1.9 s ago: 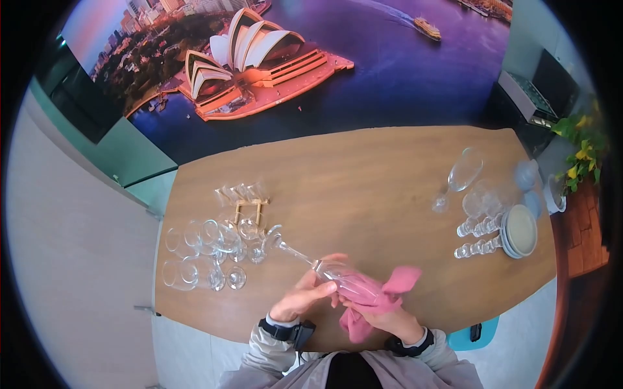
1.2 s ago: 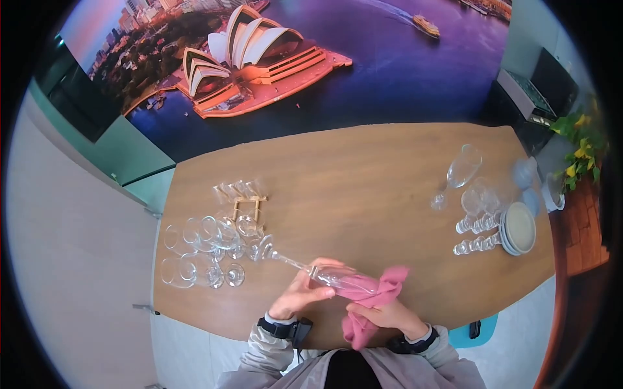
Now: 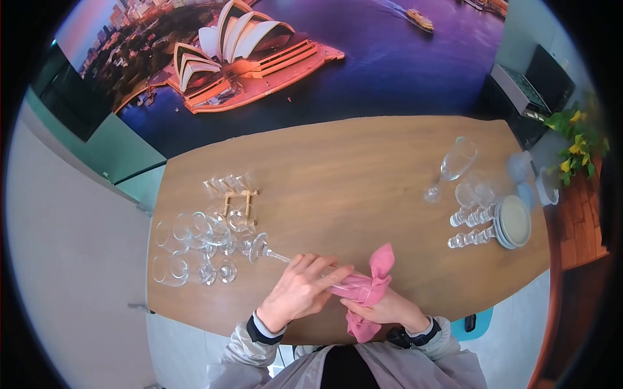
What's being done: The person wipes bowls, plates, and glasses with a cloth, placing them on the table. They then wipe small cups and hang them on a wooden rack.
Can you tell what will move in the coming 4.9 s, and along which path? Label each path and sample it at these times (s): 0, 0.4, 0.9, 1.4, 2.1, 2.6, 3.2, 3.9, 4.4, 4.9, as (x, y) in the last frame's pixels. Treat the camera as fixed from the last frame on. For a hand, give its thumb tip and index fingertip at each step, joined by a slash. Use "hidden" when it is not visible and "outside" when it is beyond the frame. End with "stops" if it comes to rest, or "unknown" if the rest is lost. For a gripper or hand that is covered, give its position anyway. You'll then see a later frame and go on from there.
pink cloth: (370, 292) (383, 284) (351, 294) (351, 294) (351, 294) (351, 294) (345, 298) (344, 233) (375, 232) (354, 258)
clear champagne flute: (316, 272) (303, 259) (323, 264) (449, 209) (461, 196) stops
clear champagne flute: (228, 234) (228, 234) (228, 234) (228, 234) (228, 234) (228, 234) (223, 232) (322, 242) (363, 260) (359, 248)
left hand: (328, 291)/(349, 270) (310, 274)/(310, 246) (353, 288)/(325, 237) (346, 278)/(344, 253) (326, 281)/(328, 269) (291, 273)/(290, 265) (239, 242)/(238, 239) (318, 274)/(324, 271) (347, 289)/(345, 295) (352, 276)/(353, 277)
right hand: (343, 308)/(337, 287) (367, 300)/(363, 286) (342, 290)/(346, 272) (432, 219)/(429, 214) (444, 207)/(443, 205) (442, 220)/(445, 212) (342, 301)/(349, 288) (329, 278)/(331, 260) (376, 211)/(372, 219) (362, 260)/(354, 246)

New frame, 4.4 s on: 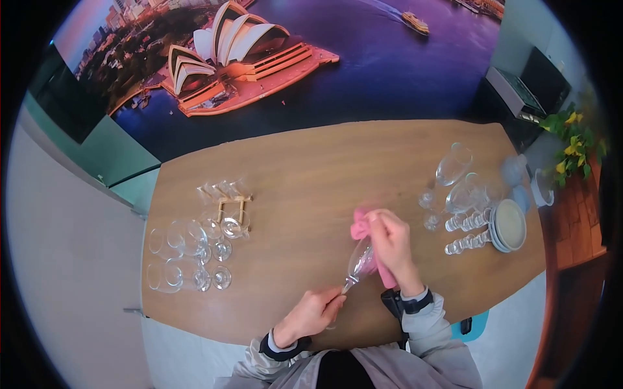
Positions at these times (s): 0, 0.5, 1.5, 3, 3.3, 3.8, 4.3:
pink cloth: (370, 238) (349, 264) (340, 283) (379, 259) (356, 272) (359, 305) (363, 289)
clear champagne flute: (358, 267) (354, 255) (303, 269) (316, 272) (313, 272) (321, 280) (330, 258)
left hand: (343, 297)/(340, 302) (347, 284)/(348, 285) (296, 257)/(286, 248) (313, 278)/(308, 268) (323, 283)/(310, 267) (325, 291)/(323, 270) (319, 264)/(316, 256)
right hand: (371, 218)/(366, 227) (357, 268)/(349, 253) (344, 285)/(337, 258) (400, 254)/(387, 249) (369, 280)/(363, 263) (346, 311)/(339, 290) (346, 294)/(341, 275)

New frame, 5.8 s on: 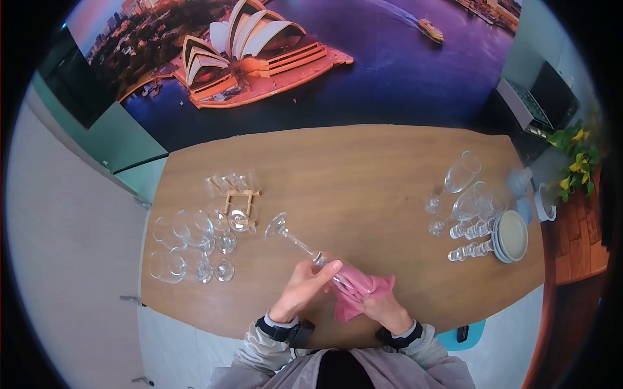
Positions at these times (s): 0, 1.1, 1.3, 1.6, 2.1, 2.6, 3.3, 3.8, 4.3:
clear champagne flute: (329, 267) (327, 274) (328, 272) (327, 273) (328, 272) (326, 272) (326, 272) (326, 272) (327, 291)
left hand: (338, 275)/(337, 260) (336, 279)/(346, 266) (340, 281)/(342, 264) (337, 284)/(341, 261) (337, 283)/(339, 266) (336, 280)/(338, 262) (333, 278)/(345, 263) (335, 289)/(342, 265) (345, 310)/(347, 277)
right hand: (345, 299)/(342, 279) (350, 307)/(346, 285) (349, 306)/(347, 284) (350, 305)/(347, 286) (349, 305)/(344, 283) (346, 307)/(342, 282) (347, 301)/(343, 277) (351, 300)/(348, 278) (355, 308)/(343, 286)

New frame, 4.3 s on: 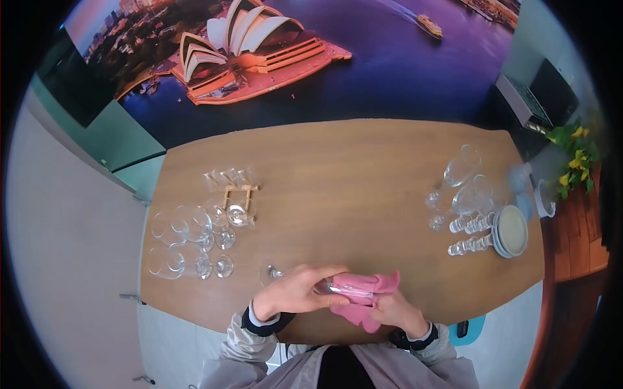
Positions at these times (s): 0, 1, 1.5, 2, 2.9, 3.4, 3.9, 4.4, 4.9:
pink cloth: (362, 298) (339, 285) (339, 285) (339, 285) (339, 285) (339, 285) (331, 283) (347, 281) (358, 245)
clear champagne flute: (326, 285) (323, 276) (376, 288) (464, 243) (465, 231) (469, 234) stops
clear wine glass: (179, 279) (179, 279) (179, 279) (179, 279) (179, 279) (179, 279) (191, 268) (295, 246) (352, 265)
left hand: (344, 304)/(346, 271) (332, 303)/(309, 249) (373, 307)/(356, 242) (349, 284)/(353, 273) (312, 279)/(313, 271) (222, 274)/(217, 273) (219, 270)/(219, 264) (300, 277)/(298, 280) (339, 290)/(332, 293)
right hand: (355, 303)/(342, 280) (341, 295)/(344, 269) (373, 288)/(374, 279) (450, 247)/(451, 240) (450, 244)/(451, 237) (385, 273)/(390, 264) (320, 296)/(327, 280) (344, 282)/(345, 269) (344, 254)/(344, 252)

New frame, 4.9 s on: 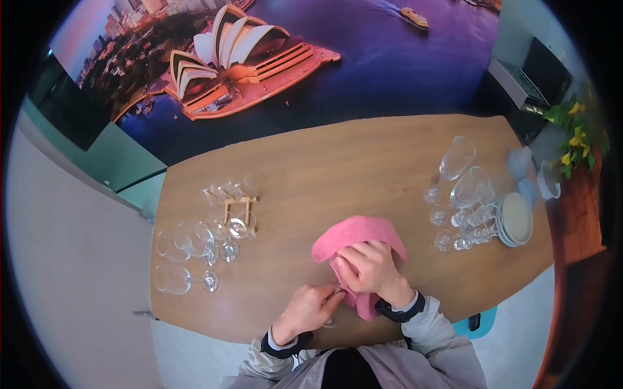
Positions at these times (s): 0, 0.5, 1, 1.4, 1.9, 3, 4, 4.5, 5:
pink cloth: (358, 248) (370, 267) (370, 266) (344, 272) (336, 284) (365, 280) (376, 296) (363, 296) (375, 300)
clear wine glass: (343, 272) (356, 273) (360, 258) (348, 253) (314, 266) (337, 281) (325, 283) (325, 271) (328, 262)
left hand: (341, 295)/(334, 298) (347, 300)/(341, 308) (355, 281)/(354, 285) (340, 287)/(348, 281) (333, 276)/(312, 244) (359, 307)/(327, 255) (326, 290)/(338, 261) (330, 282)/(341, 256) (336, 266)/(338, 257)
right hand: (341, 259)/(341, 257) (378, 218)/(364, 230) (364, 260)/(356, 256) (347, 274)/(339, 263) (329, 303)/(324, 272) (339, 296)/(335, 284) (361, 293)/(342, 283) (368, 290)/(358, 271) (340, 295)/(336, 283)

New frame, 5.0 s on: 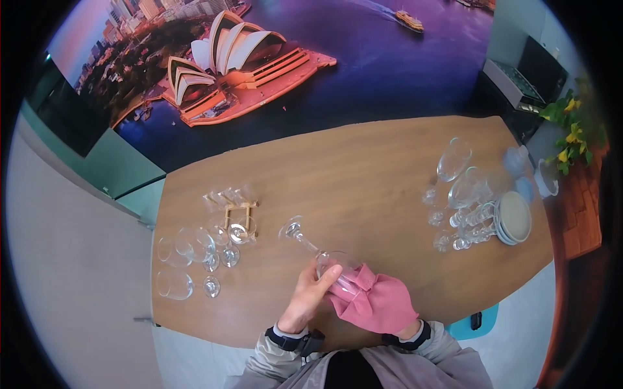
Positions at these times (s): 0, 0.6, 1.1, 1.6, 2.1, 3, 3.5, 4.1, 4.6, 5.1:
clear wine glass: (329, 265) (332, 265) (329, 269) (327, 266) (324, 266) (325, 271) (323, 273) (321, 276) (328, 270) (330, 271)
left hand: (337, 268)/(339, 260) (340, 274)/(337, 258) (344, 293)/(335, 252) (338, 289)/(332, 254) (336, 291)/(330, 250) (342, 302)/(335, 249) (338, 300)/(334, 254) (336, 304)/(334, 255) (340, 296)/(337, 253) (339, 298)/(341, 258)
right hand: (341, 297)/(337, 285) (349, 302)/(342, 276) (364, 286)/(351, 281) (351, 294)/(339, 282) (366, 272)/(348, 271) (341, 308)/(334, 289) (340, 307)/(337, 288) (343, 304)/(337, 289) (341, 304)/(342, 279) (337, 308)/(333, 292)

